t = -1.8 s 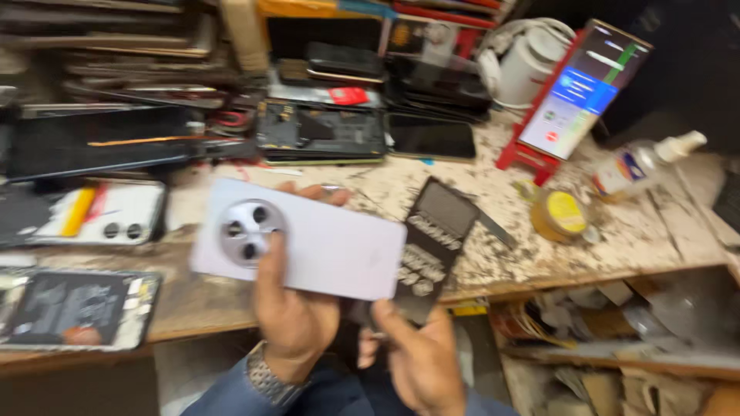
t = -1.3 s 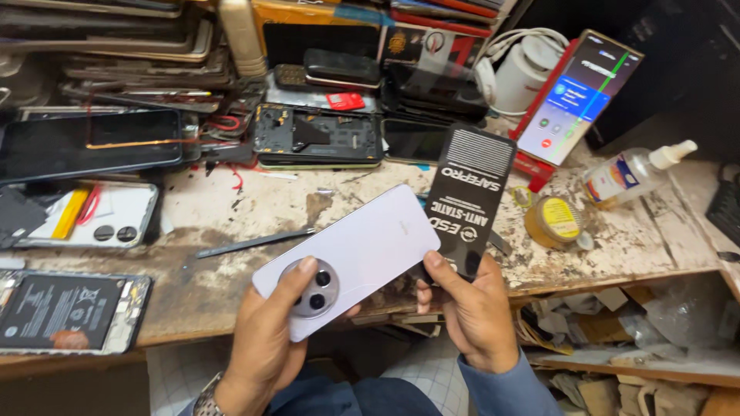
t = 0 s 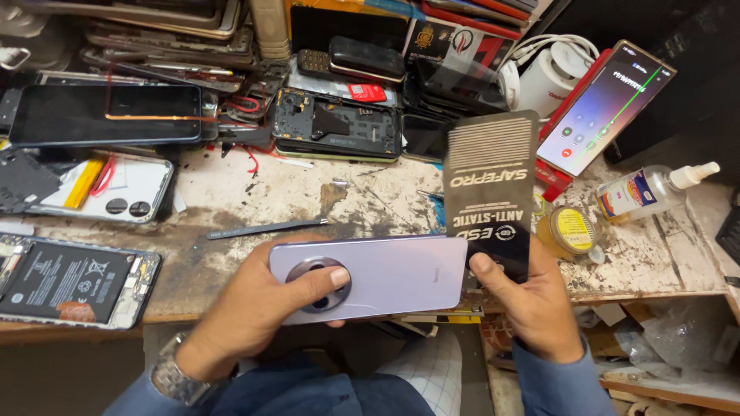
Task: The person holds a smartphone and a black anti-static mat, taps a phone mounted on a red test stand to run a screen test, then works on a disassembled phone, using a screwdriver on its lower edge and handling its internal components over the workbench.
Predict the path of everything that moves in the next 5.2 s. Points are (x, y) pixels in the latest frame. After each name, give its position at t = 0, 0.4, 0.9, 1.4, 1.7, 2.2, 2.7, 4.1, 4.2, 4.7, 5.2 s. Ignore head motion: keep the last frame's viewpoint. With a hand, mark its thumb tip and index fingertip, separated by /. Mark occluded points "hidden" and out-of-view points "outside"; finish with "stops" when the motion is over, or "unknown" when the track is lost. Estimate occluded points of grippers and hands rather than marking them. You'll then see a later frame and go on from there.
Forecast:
smartphone body with orange-striped battery: (368, 276) (358, 290) (359, 326) (340, 362) (341, 377) (347, 383) (362, 377) (360, 399) (359, 397) (362, 403) (365, 403)
lavender phone back cover with black inside: (368, 278) (358, 291) (359, 326) (340, 362) (341, 377) (347, 383) (362, 377) (360, 399) (359, 397) (362, 403) (365, 403)
black ESD anti-static card: (489, 199) (436, 234) (389, 258) (407, 300) (417, 295) (391, 279) (422, 262) (415, 288) (417, 283) (392, 291) (364, 285)
left hand: (339, 273)/(347, 267) (330, 284)/(334, 276) (345, 319)/(349, 310) (338, 348)/(342, 328) (344, 362)/(340, 344) (354, 377)/(370, 340) (369, 355)/(372, 342) (369, 322)/(400, 394) (368, 321)/(401, 394) (376, 344)/(403, 406) (378, 372)/(405, 414)
right hand: (479, 260)/(475, 240) (460, 285)/(445, 275) (413, 311)/(400, 300) (381, 346)/(368, 328) (380, 337)/(370, 327) (383, 317)/(371, 309) (408, 310)/(398, 296) (412, 327)/(399, 312) (414, 324)/(401, 308) (412, 331)/(406, 321) (412, 334)/(409, 319)

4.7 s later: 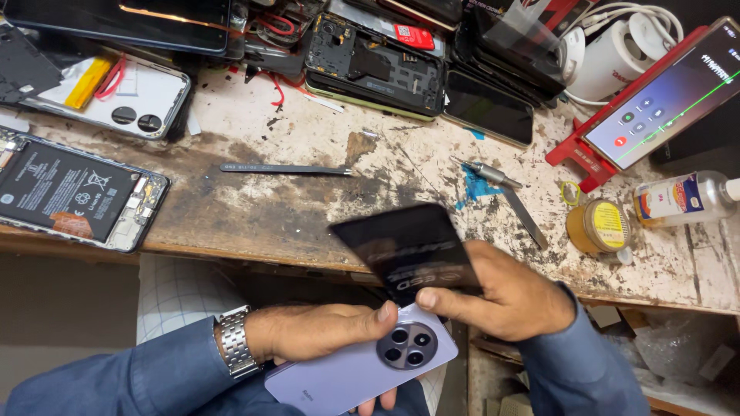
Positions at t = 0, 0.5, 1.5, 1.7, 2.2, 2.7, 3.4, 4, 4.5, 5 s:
smartphone body with orange-striped battery: (363, 364) (366, 364) (368, 366) (363, 361) (361, 358) (349, 337) (338, 330) (372, 296) (352, 219) (358, 215)
lavender phone back cover with black inside: (363, 364) (366, 364) (368, 366) (363, 361) (361, 358) (349, 337) (338, 330) (372, 296) (352, 219) (358, 215)
black ESD anti-static card: (410, 257) (385, 245) (348, 330) (381, 284) (422, 242) (493, 257) (479, 315) (474, 293) (431, 264) (408, 254)
left hand: (388, 308)/(402, 373) (388, 336)/(403, 381) (360, 415)/(402, 384) (352, 409)/(404, 368) (349, 394)/(404, 350) (335, 354)/(390, 320) (311, 287)/(359, 323) (330, 250)/(380, 276) (295, 160)/(391, 173) (282, 172)/(393, 169)
right hand: (427, 301)/(420, 290) (432, 304)/(426, 288) (405, 317)/(408, 304) (429, 306)/(424, 290) (443, 297)/(424, 263) (449, 307)/(447, 300) (410, 339)/(414, 324) (400, 335)/(403, 304) (400, 320)/(388, 297) (373, 309)/(349, 307)

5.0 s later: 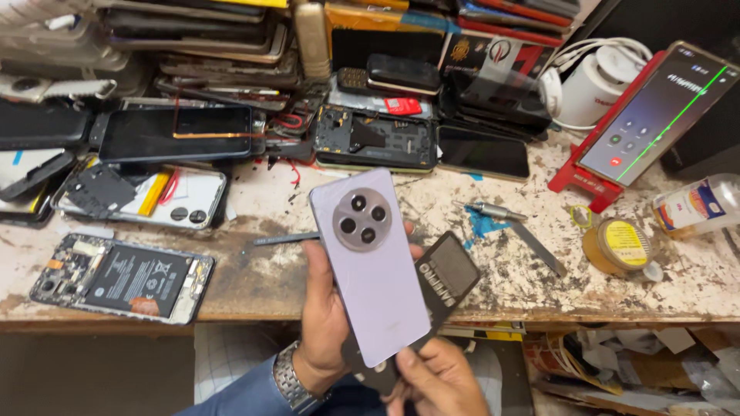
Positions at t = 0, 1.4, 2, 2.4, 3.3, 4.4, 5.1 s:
smartphone body with orange-striped battery: (370, 266) (367, 292) (370, 302) (304, 267) (299, 242) (239, 266) (262, 256)
lavender phone back cover with black inside: (370, 266) (369, 291) (371, 301) (304, 269) (303, 245) (239, 265) (263, 257)
black ESD anti-static card: (430, 295) (432, 267) (449, 248) (409, 214) (408, 208) (404, 211) (415, 245)
left hand: (300, 238)/(396, 220) (314, 257)/(378, 256) (309, 250)/(378, 240) (227, 235)/(310, 205) (227, 266)/(308, 197) (151, 275)/(232, 209) (175, 260)/(266, 202)
right hand: (403, 353)/(380, 353) (433, 307)/(434, 291) (470, 274)/(487, 246) (444, 212)/(445, 188) (383, 293)/(388, 265) (403, 241)/(432, 184) (416, 302)/(422, 265)

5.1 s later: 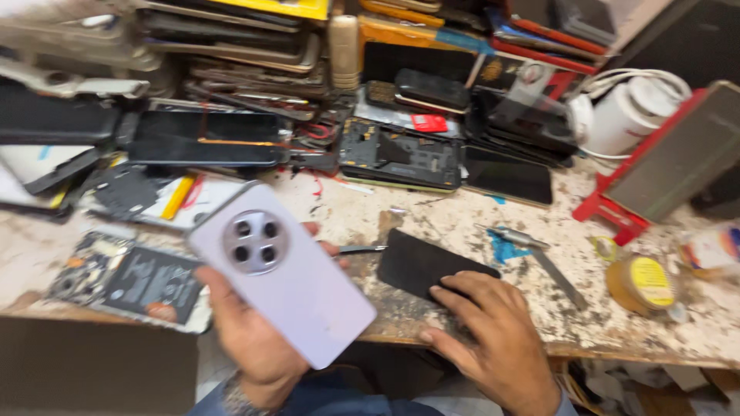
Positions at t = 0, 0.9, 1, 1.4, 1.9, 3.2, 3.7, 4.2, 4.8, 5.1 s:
smartphone body with orange-striped battery: (281, 273) (353, 251) (347, 249) (330, 250) (332, 266) (334, 278) (386, 283) (364, 281) (368, 280) (345, 276)
lavender phone back cover with black inside: (284, 276) (397, 287) (401, 288) (492, 279) (443, 280) (463, 265) stops
black ESD anti-static card: (437, 272) (453, 279) (453, 279) (453, 279) hidden hidden hidden hidden hidden hidden
silver precision screwdriver: (518, 238) (518, 238) (518, 238) (518, 238) (518, 238) (518, 238) (532, 221) (534, 272) (557, 272) (541, 283)
left hand: (195, 273)/(288, 217) (300, 280)/(353, 234) (290, 266)/(357, 228) (252, 219)/(360, 200) (260, 224)/(368, 223) (266, 239)/(365, 235) (342, 228)/(422, 240) (313, 230)/(392, 225) (319, 231)/(393, 230) (285, 217)/(371, 207)
right hand: (433, 329)/(441, 291) (463, 337)/(466, 317) (473, 340)/(474, 318) (560, 332)/(564, 315) (507, 340)/(497, 321) (499, 275)/(501, 256) (532, 238)/(549, 223) (543, 284)/(560, 270) (582, 280)/(575, 262) (553, 294)/(555, 272)

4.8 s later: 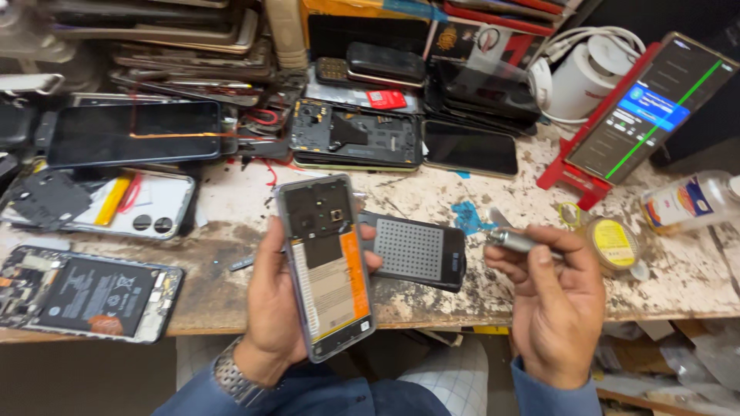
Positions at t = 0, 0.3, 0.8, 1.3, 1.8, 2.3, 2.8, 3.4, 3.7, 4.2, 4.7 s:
smartphone body with orange-striped battery: (327, 268) (298, 267) (266, 241) (345, 281) (349, 283) (352, 283) (354, 283) (352, 288) (373, 296) stops
silver precision screwdriver: (517, 243) (502, 255) (451, 261) (455, 273) (424, 258) (415, 254) (433, 250) (459, 245) (436, 260) (422, 271) (421, 269)
dark metal tweezers: (243, 265) (275, 237) (311, 208) (275, 235) stops
left hand: (270, 223)/(350, 214) (225, 211)/(321, 193) (193, 206)/(276, 171) (294, 221)/(377, 224) (307, 227)/(384, 226) (313, 228)/(387, 237) (313, 227)/(388, 234) (315, 229)/(392, 231) (339, 231)/(412, 245) (333, 230)/(416, 250) (334, 234)/(406, 259)
right hand: (543, 249)/(535, 231) (515, 265)/(517, 243) (459, 267)/(462, 244) (462, 284)/(480, 265) (428, 274)/(440, 255) (420, 279)/(431, 245) (433, 264)/(444, 220) (455, 257)/(457, 240) (440, 271)/(441, 252) (432, 285)/(435, 265) (420, 281)/(421, 251)

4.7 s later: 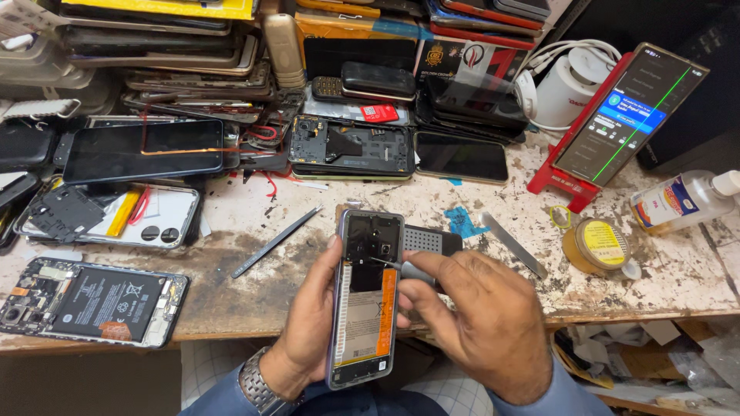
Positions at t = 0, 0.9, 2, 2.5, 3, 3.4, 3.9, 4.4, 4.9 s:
silver precision screwdriver: (413, 270) (419, 263) (411, 267) (411, 266) (432, 252) (447, 248) (440, 237) (439, 236) (445, 238)
left hand: (331, 241)/(401, 263) (331, 239)/(396, 261) (328, 235)/(401, 260) (328, 236)/(400, 262) (325, 238)/(397, 245) (327, 238)/(403, 246) stops
right hand: (412, 282)/(412, 253) (411, 283)/(420, 249) (420, 281)/(426, 260) (414, 279)/(419, 260) (432, 261)/(435, 247) (448, 260)/(453, 244) (439, 249)/(446, 230) (444, 254)/(446, 225) (441, 256)/(457, 219)

